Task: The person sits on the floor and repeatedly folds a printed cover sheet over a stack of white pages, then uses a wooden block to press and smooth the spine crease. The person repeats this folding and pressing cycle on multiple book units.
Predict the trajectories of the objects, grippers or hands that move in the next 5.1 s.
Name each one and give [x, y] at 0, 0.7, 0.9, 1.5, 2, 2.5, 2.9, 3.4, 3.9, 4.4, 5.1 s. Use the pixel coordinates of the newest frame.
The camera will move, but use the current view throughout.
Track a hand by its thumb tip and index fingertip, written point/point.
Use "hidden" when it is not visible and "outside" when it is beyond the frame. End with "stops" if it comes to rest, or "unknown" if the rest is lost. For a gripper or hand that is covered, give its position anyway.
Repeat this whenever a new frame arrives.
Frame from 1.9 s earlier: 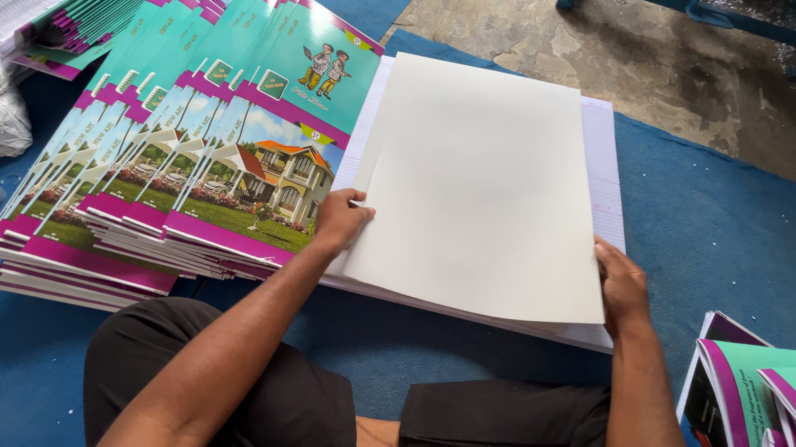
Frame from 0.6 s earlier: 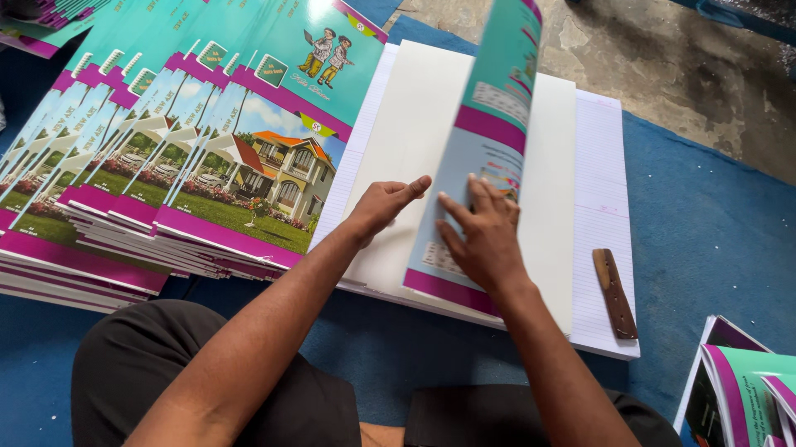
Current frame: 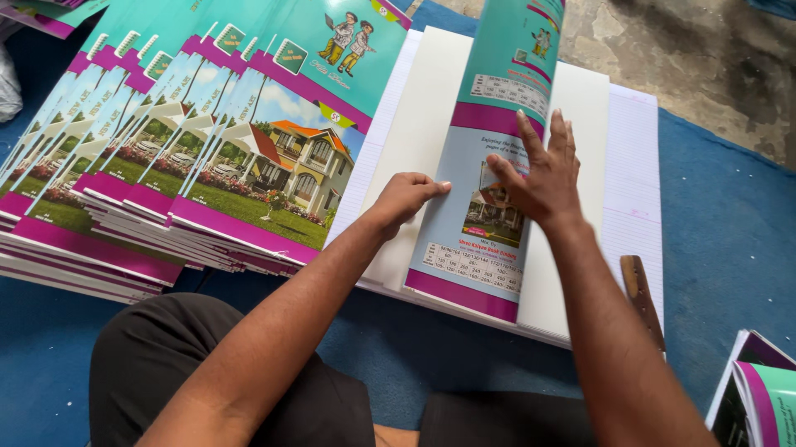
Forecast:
teal and purple printed cover sheet: [491, 143] [486, 159] [483, 159] [479, 160] [481, 159] [479, 151] [482, 151] [486, 161] [484, 166] [484, 162] [481, 154]
brown wooden block: [642, 300] [642, 300] [642, 300] [642, 300] [642, 300] [642, 300] [642, 300] [643, 300] [644, 300] [583, 208] [526, 166]
left hand: [449, 186]/[437, 201] [426, 195]/[407, 174] [412, 186]/[406, 173] [415, 184]/[414, 172] [453, 219]/[448, 187] [448, 231]/[456, 169] stops
right hand: [492, 161]/[518, 117] [469, 179]/[496, 141] [465, 179]/[492, 141] [460, 180]/[485, 143] [462, 181]/[481, 146] [462, 179]/[479, 146] [464, 181]/[485, 147] [573, 214]/[584, 198] [628, 300]/[645, 290] [579, 221]/[573, 199] [530, 184]/[522, 158]

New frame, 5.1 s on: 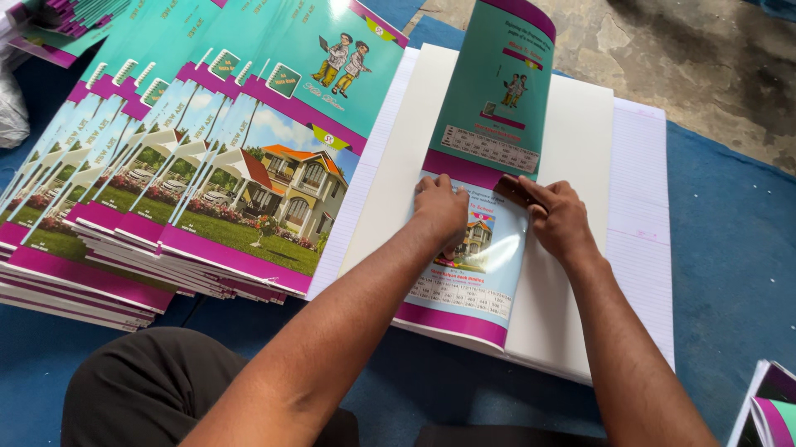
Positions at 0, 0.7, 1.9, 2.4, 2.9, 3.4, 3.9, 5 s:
brown wooden block: [522, 195] [533, 130] [547, 84] [535, 121] [526, 159] [521, 200] [515, 259] [509, 345]
left hand: [445, 258]/[458, 189] [452, 245]/[457, 186] [449, 236]/[455, 183] [443, 253]/[456, 183] [443, 255]/[455, 183] [443, 251]/[451, 182] [447, 252]/[444, 184] [445, 240]/[444, 211]
right hand: [532, 207]/[523, 179] [542, 144]/[538, 118] [555, 102]/[555, 78] [544, 140]/[540, 110] [533, 172]/[526, 144] [528, 211]/[516, 182] [522, 265]/[503, 240] [523, 347]/[490, 324]

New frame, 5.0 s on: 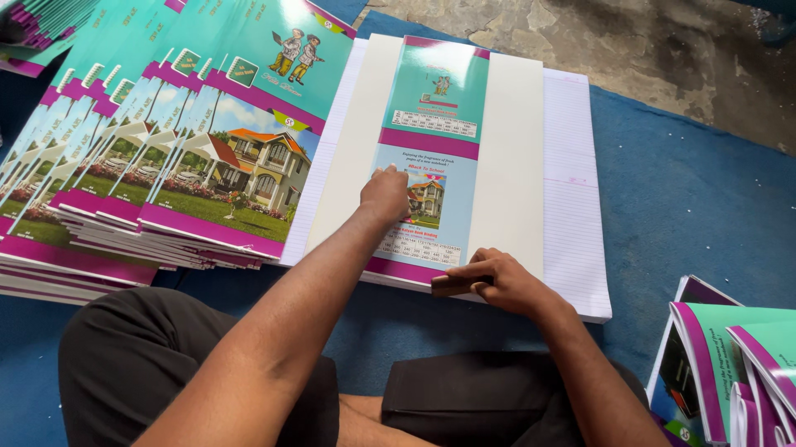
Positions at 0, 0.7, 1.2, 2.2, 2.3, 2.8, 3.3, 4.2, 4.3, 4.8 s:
teal and purple printed cover sheet: [428, 149] [426, 153] [426, 151] [389, 94] [374, 82] [297, 115] [267, 119] stops
teal and purple printed cover sheet: [504, 174] [504, 174] [504, 174] [504, 174] [504, 174] [504, 174] [504, 174] [440, 164] stops
brown wooden block: [461, 284] [538, 234] [581, 251] [576, 259] stops
left hand: [405, 210]/[402, 184] [455, 230]/[438, 213] [464, 248]/[447, 200] [368, 172]/[357, 170] [346, 163]/[335, 160] [224, 135]/[225, 128] [192, 161]/[190, 139] [241, 168]/[223, 140] [258, 168]/[245, 143] [325, 192]/[321, 187]
right hand: [477, 290]/[447, 272] [535, 245]/[542, 217] [574, 262]/[584, 241] [523, 251]/[548, 234] [523, 251]/[548, 234] [521, 252]/[552, 236] [513, 252]/[554, 240] [526, 248]/[549, 233] [533, 243]/[549, 228] [541, 240]/[549, 227]

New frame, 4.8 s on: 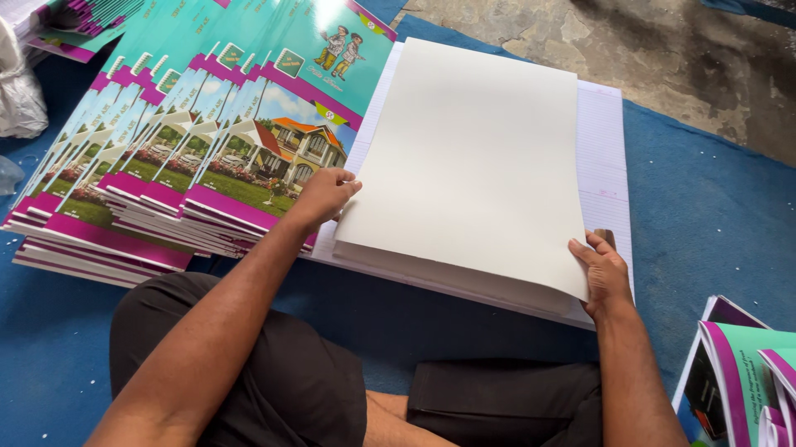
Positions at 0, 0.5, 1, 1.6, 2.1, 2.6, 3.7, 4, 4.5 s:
teal and purple printed cover sheet: [473, 161] [484, 167] [510, 174] [512, 167] [501, 145] [481, 130] [467, 147] stops
left hand: [360, 184]/[354, 180] [368, 202]/[368, 178] [395, 215]/[393, 189] [399, 215]/[411, 188] [436, 176]/[434, 193] [436, 183]/[434, 193] [405, 180]/[406, 175] [405, 178]/[405, 174] [407, 175]/[409, 167]
right hand: [571, 243]/[578, 231] [591, 245]/[592, 227] [628, 229]/[619, 211] [545, 210]/[553, 196] [453, 217]/[462, 192] [472, 160]/[479, 147] [453, 166]/[484, 125] [448, 167]/[478, 125] [445, 170]/[476, 129]

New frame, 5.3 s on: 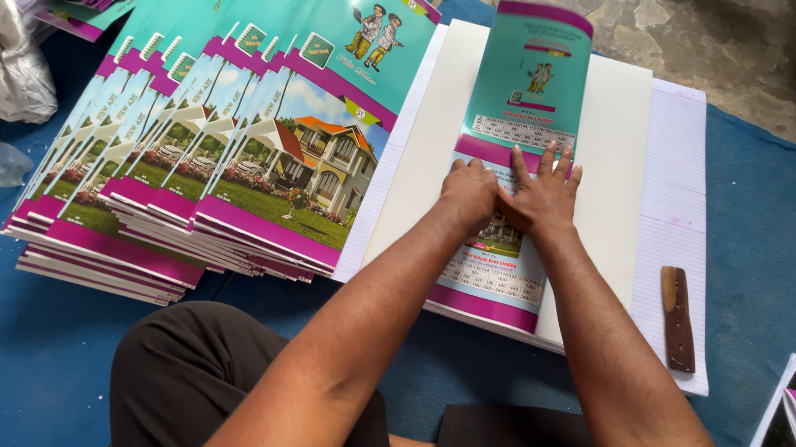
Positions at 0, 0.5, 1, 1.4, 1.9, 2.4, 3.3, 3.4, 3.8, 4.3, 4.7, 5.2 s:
brown wooden block: [677, 319] [677, 319] [677, 319] [677, 319] [689, 320] [624, 231] [556, 198] [556, 191] [561, 157] [566, 116] [571, 91] [583, 57]
left hand: [467, 235]/[481, 181] [482, 218]/[484, 180] [466, 231]/[497, 177] [463, 230]/[499, 173] [468, 238]/[499, 177] [466, 237]/[499, 178] [469, 240]/[497, 176] [469, 241]/[496, 177] [469, 240]/[497, 177] [471, 226]/[497, 175] [482, 214]/[495, 176] [480, 220]/[492, 176]
right hand: [491, 184]/[516, 146] [490, 183]/[537, 150] [518, 191]/[542, 149] [622, 231]/[635, 214] [666, 317]/[683, 301] [616, 240]/[613, 222] [562, 212]/[551, 180] [563, 206]/[553, 174] [568, 173]/[562, 143] [574, 140]/[570, 108] [578, 114]/[580, 84] [584, 83]/[598, 53]

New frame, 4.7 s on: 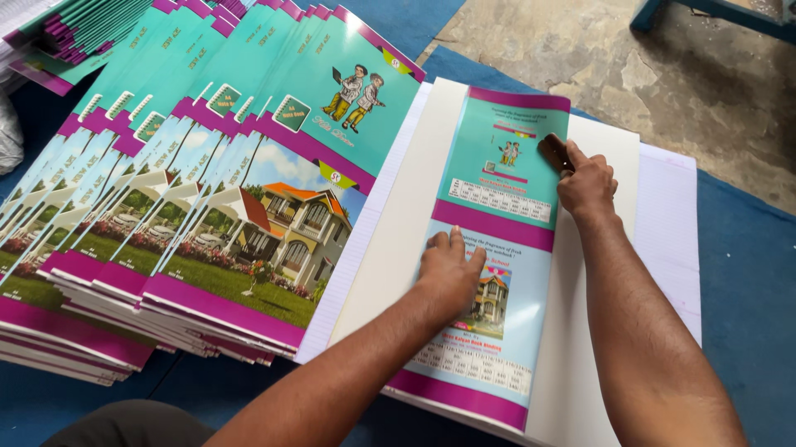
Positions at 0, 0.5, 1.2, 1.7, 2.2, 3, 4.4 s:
brown wooden block: [558, 158] [570, 120] [571, 129] [562, 159] [547, 202] [544, 309] outside
left hand: [465, 285]/[479, 243] [463, 292]/[476, 243] [463, 291]/[477, 242] [445, 301]/[477, 242] [442, 310]/[476, 240] [444, 302]/[478, 237] [453, 294]/[457, 275]
right hand: [567, 173]/[569, 142] [574, 140]/[588, 110] [571, 149]/[577, 119] [563, 177]/[565, 146] [550, 213]/[545, 181] [548, 301]/[531, 268] [543, 422]/[513, 384]

